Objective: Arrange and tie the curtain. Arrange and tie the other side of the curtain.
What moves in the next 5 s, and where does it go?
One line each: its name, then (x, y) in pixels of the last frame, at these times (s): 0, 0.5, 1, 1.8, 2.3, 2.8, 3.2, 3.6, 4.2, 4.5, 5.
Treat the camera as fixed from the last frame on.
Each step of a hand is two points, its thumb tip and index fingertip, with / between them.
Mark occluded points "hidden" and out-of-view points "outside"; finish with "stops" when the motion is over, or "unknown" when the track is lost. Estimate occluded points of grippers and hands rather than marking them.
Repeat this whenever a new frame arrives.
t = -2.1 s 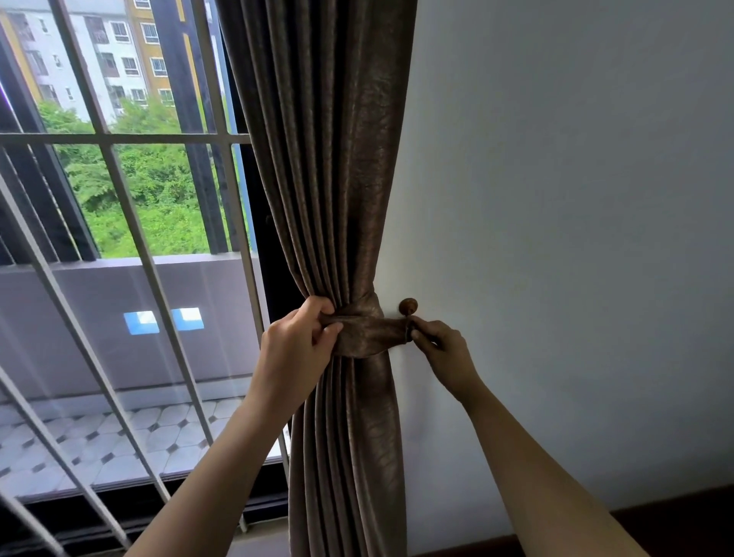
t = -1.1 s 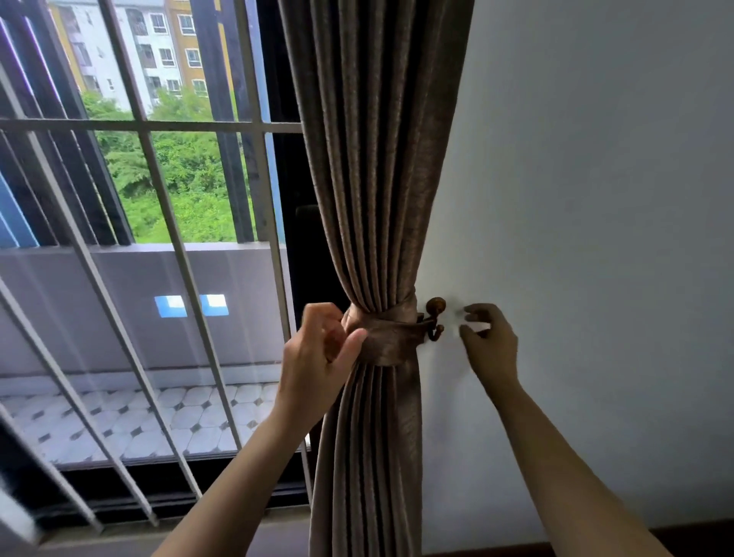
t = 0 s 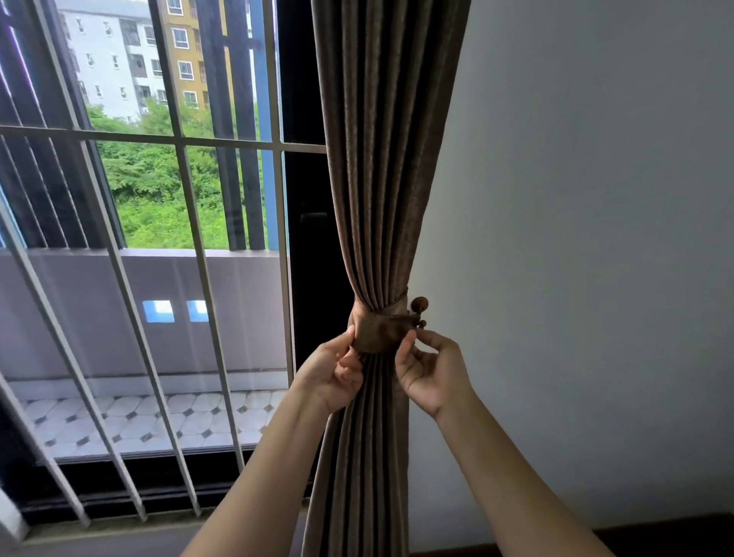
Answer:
left hand: (358, 332)/(364, 337) (346, 371)/(355, 359) (350, 381)/(344, 391) (353, 339)/(353, 349) (216, 293)/(222, 306) outside outside unknown
right hand: (404, 337)/(400, 331) (394, 369)/(390, 366) (402, 383)/(411, 387) (402, 326)/(408, 323) (269, 346)/(274, 325) outside/(15, 269) outside outside unknown

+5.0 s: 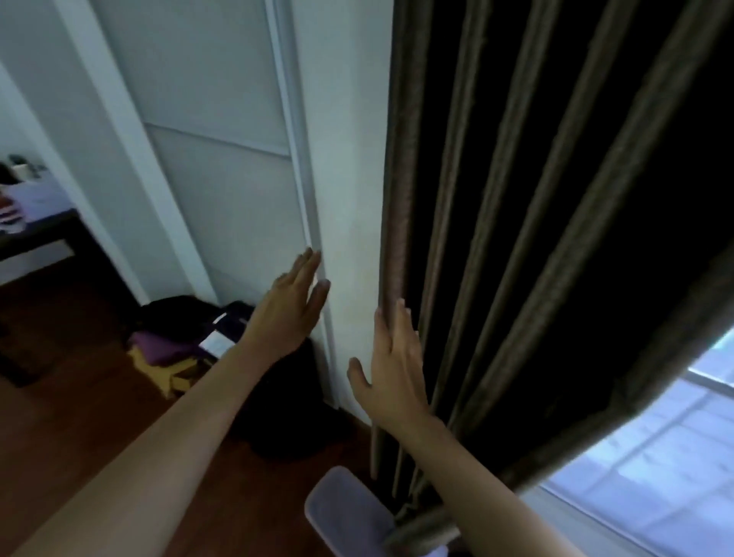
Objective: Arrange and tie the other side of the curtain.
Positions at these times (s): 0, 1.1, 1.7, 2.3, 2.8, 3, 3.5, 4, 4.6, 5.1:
brown pleated curtain: (528, 253) (484, 252) (498, 254) (505, 256) (512, 261) (499, 250) (523, 262) (534, 269) (527, 269) (521, 267)
left hand: (332, 280)/(320, 247) (359, 256)/(385, 229) (365, 263)/(393, 241) (390, 275)/(391, 282) (406, 278)/(389, 282) (401, 270)/(381, 274) (415, 279)/(397, 283) (421, 290)/(406, 294) (422, 286)/(404, 289) (423, 283)/(409, 285)
right hand: (351, 348)/(383, 300) (377, 329)/(405, 294) (383, 354)/(402, 315) (374, 365)/(386, 328) (381, 362)/(396, 327) (411, 334)/(437, 302) (397, 364)/(412, 329) (396, 367)/(410, 331) (426, 347)/(451, 311) (401, 348)/(428, 311)

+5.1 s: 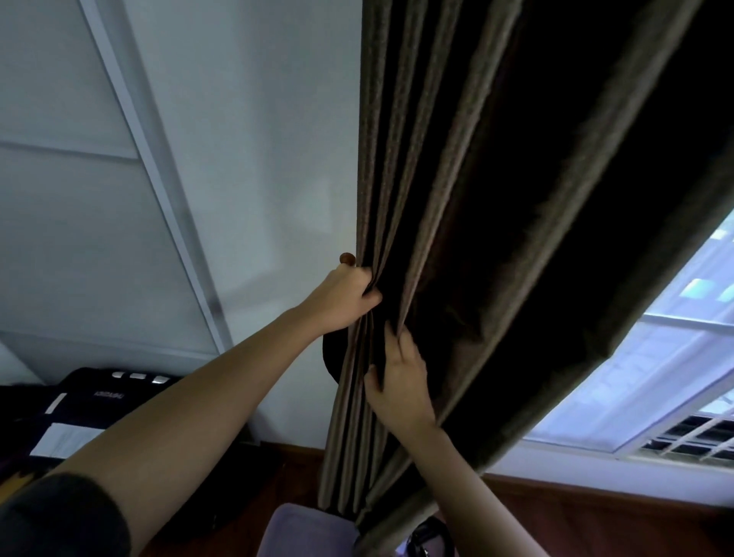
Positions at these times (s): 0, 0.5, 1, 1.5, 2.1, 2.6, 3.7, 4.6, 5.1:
brown pleated curtain: (476, 253) (475, 253) (483, 252) (475, 260) (469, 266) (474, 266) (471, 267) (396, 247) (396, 247)
left hand: (378, 289)/(366, 295) (385, 293)/(371, 302) (394, 297)/(379, 307) (393, 298)/(379, 303) (388, 301)/(376, 306) (399, 305)/(386, 313) (393, 302)/(378, 307) (384, 295)/(370, 296) (386, 295)/(371, 299)
right hand: (370, 365)/(386, 317) (371, 388)/(377, 344) (363, 390)/(367, 354) (399, 372)/(414, 330) (409, 351)/(414, 322) (394, 378)/(395, 330) (525, 308)/(608, 293) (381, 356)/(385, 299) (380, 360)/(382, 305)

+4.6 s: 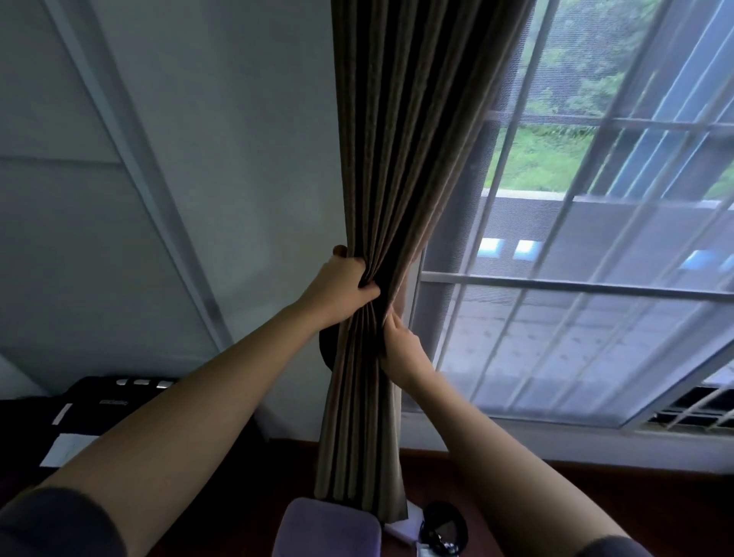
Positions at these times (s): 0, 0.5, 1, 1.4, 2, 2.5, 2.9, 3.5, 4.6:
brown pleated curtain: (388, 235) (387, 235) (396, 239) (394, 237) (405, 215) (411, 222) (410, 220) (411, 221) (441, 219)
left hand: (378, 284)/(363, 287) (379, 285)/(364, 289) (417, 303)/(390, 273) (387, 284)/(370, 295) (380, 295)/(390, 300) (388, 286)/(405, 280) (380, 289)/(400, 270) (377, 299)/(362, 267) (409, 281)/(416, 282)
right hand: (380, 347)/(380, 288) (379, 351)/(377, 295) (373, 370)/(379, 310) (382, 356)/(377, 309) (419, 246)/(411, 232) (427, 254)/(416, 241) (441, 242)/(418, 238) (444, 246)/(414, 246) (359, 334)/(381, 305)

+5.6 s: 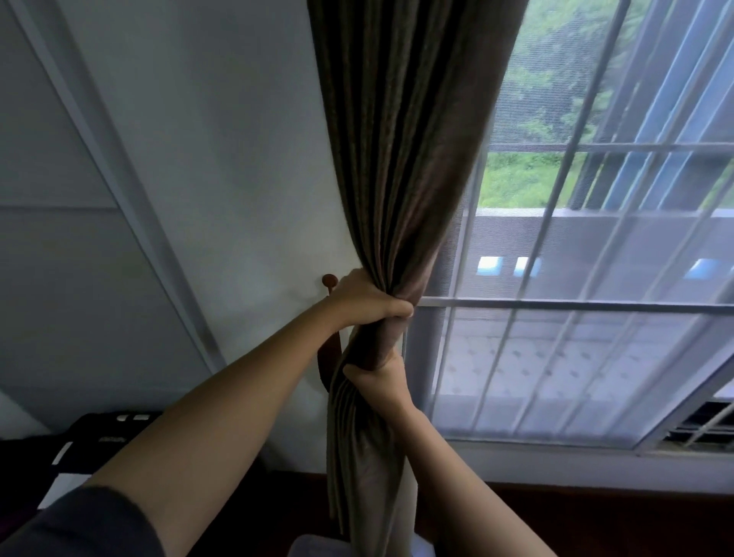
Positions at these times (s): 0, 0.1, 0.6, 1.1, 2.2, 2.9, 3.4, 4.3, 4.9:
brown pleated curtain: (398, 247) (380, 244) (242, 230) (202, 238) (397, 231) (404, 231) (402, 230) (401, 238) (392, 245)
brown fabric tieback: (328, 362) (328, 362) (328, 362) (276, 309) (427, 333) (416, 319) (398, 311) (362, 294) (326, 278)
left hand: (416, 313)/(397, 287) (397, 312)/(381, 281) (272, 274)/(256, 242) (231, 262)/(215, 223) (411, 270)/(386, 262) (432, 275)/(406, 259) (431, 276)/(408, 260) (378, 304)/(385, 269) (377, 342)/(383, 335)
right hand: (350, 370)/(359, 331) (329, 373)/(348, 327) (352, 350)/(348, 343) (325, 344)/(312, 342) (421, 333)/(428, 324) (365, 350)/(362, 344) (377, 326)/(399, 325) (381, 321)/(397, 315) (361, 322)/(380, 311)

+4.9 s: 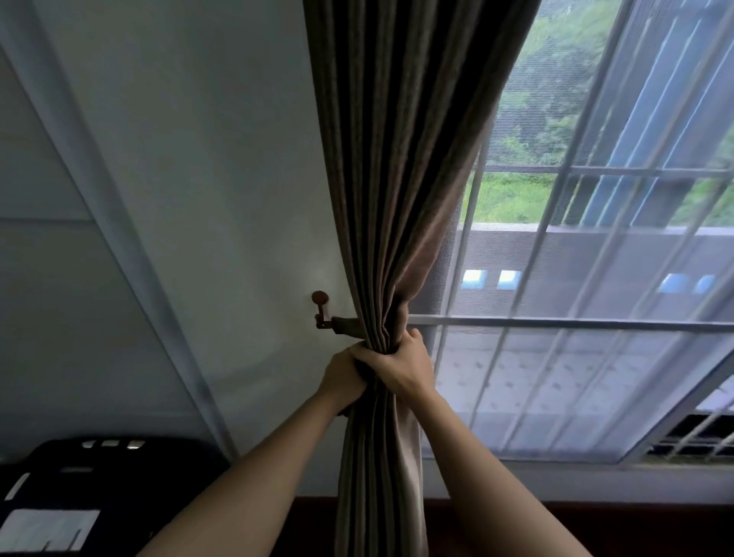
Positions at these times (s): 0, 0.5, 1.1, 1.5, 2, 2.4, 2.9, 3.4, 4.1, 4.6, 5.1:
brown pleated curtain: (387, 264) (401, 261) (400, 263) (403, 265) (397, 267) (399, 266) (397, 272) (398, 267) stops
brown fabric tieback: (350, 330) (360, 370) (361, 346) (370, 374) (392, 380) (398, 376) (389, 386) (389, 374) (389, 370) (390, 375) (395, 369)
left hand: (370, 364)/(375, 356) (347, 360)/(340, 358) (338, 313)/(350, 315) (375, 348)/(381, 307) (410, 375)/(405, 341) (407, 364)/(403, 358) (402, 377)/(394, 375) (366, 338)/(377, 331) (362, 328)/(366, 340) (372, 368)/(374, 377) (396, 363)/(383, 381)
right hand: (355, 344)/(373, 332) (378, 335)/(402, 302) (379, 343)/(398, 312) (380, 351)/(391, 310) (425, 370)/(394, 321) (431, 349)/(403, 311) (405, 341)/(409, 338) (447, 350)/(428, 337) (419, 382)/(426, 374) (405, 413)/(416, 419) (397, 427)/(398, 432)

